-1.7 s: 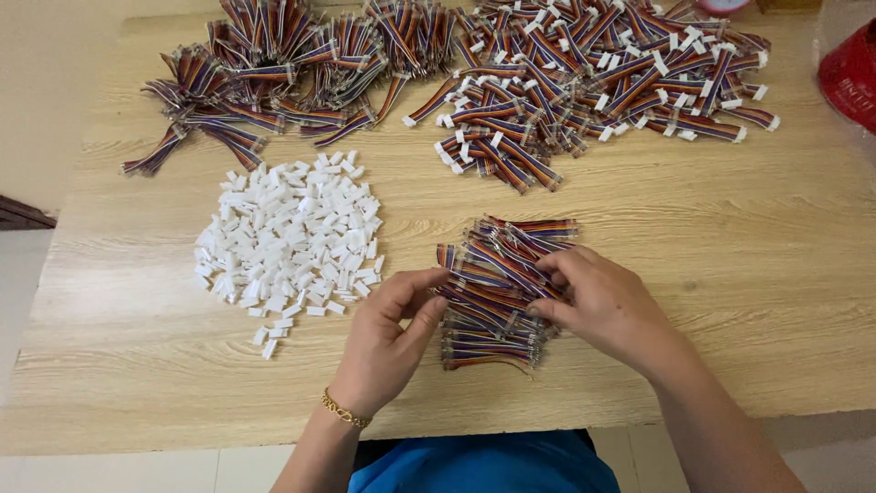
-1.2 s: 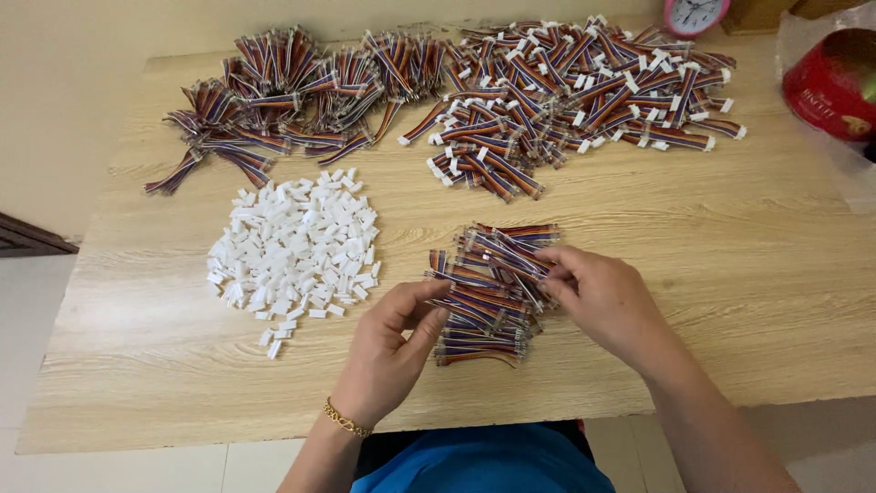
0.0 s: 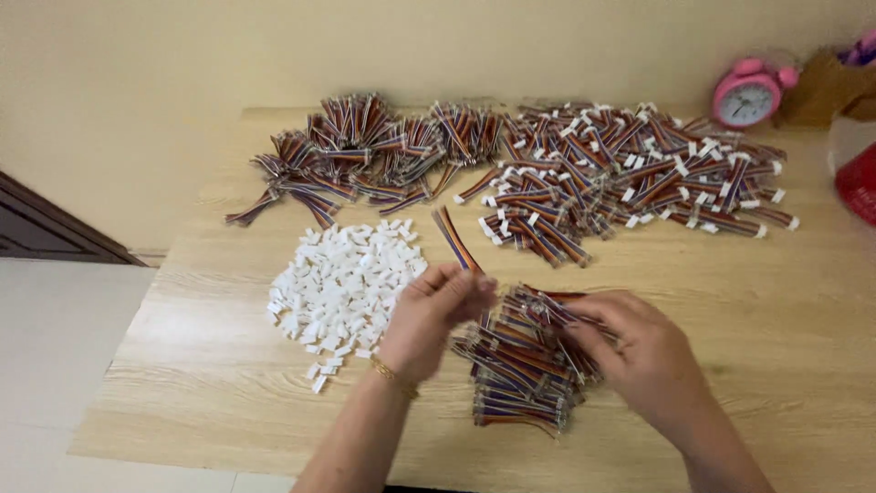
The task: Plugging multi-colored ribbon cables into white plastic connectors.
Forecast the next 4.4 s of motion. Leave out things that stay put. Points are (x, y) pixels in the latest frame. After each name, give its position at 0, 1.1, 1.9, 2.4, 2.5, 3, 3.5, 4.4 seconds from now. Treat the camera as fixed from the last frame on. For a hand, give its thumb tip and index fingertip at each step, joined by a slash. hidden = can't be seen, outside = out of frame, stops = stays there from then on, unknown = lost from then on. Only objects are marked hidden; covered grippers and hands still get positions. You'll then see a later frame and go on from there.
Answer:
multi-colored ribbon cable: (460, 249) (504, 286) (528, 303) (516, 307) (518, 312) (522, 295) stops
left hand: (470, 277)/(478, 281) (499, 294)/(500, 289) (505, 327)/(514, 335) (506, 323)/(510, 327) (507, 324)/(511, 327) (505, 313)/(505, 300) (505, 290)/(512, 283) (502, 283)/(511, 283)
right hand: (574, 328)/(568, 309) (552, 282)/(542, 309) (552, 278)/(549, 277) (525, 305)/(525, 309) (525, 309)/(528, 321) (532, 300)/(525, 306) (527, 301)/(518, 304) (520, 308)/(512, 306)

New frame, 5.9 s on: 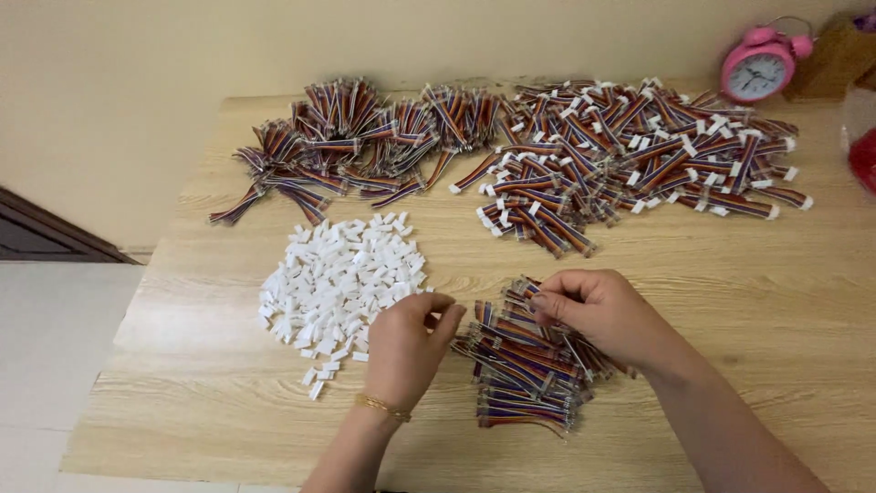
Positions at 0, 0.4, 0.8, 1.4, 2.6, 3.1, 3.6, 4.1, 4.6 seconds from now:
multi-colored ribbon cable: (532, 294) (532, 300) (531, 306) (530, 312) stops
left hand: (460, 313)/(450, 307) (496, 301)/(496, 283) (490, 299)/(500, 280) (493, 304)/(505, 286) (497, 308)/(507, 290) (503, 311)/(509, 286) (503, 312)/(515, 305) stops
right hand: (536, 304)/(532, 313) (537, 310)/(533, 319) (539, 318)/(535, 329) (536, 325)/(534, 335) (537, 320)/(537, 331) (544, 324)/(546, 330) stops

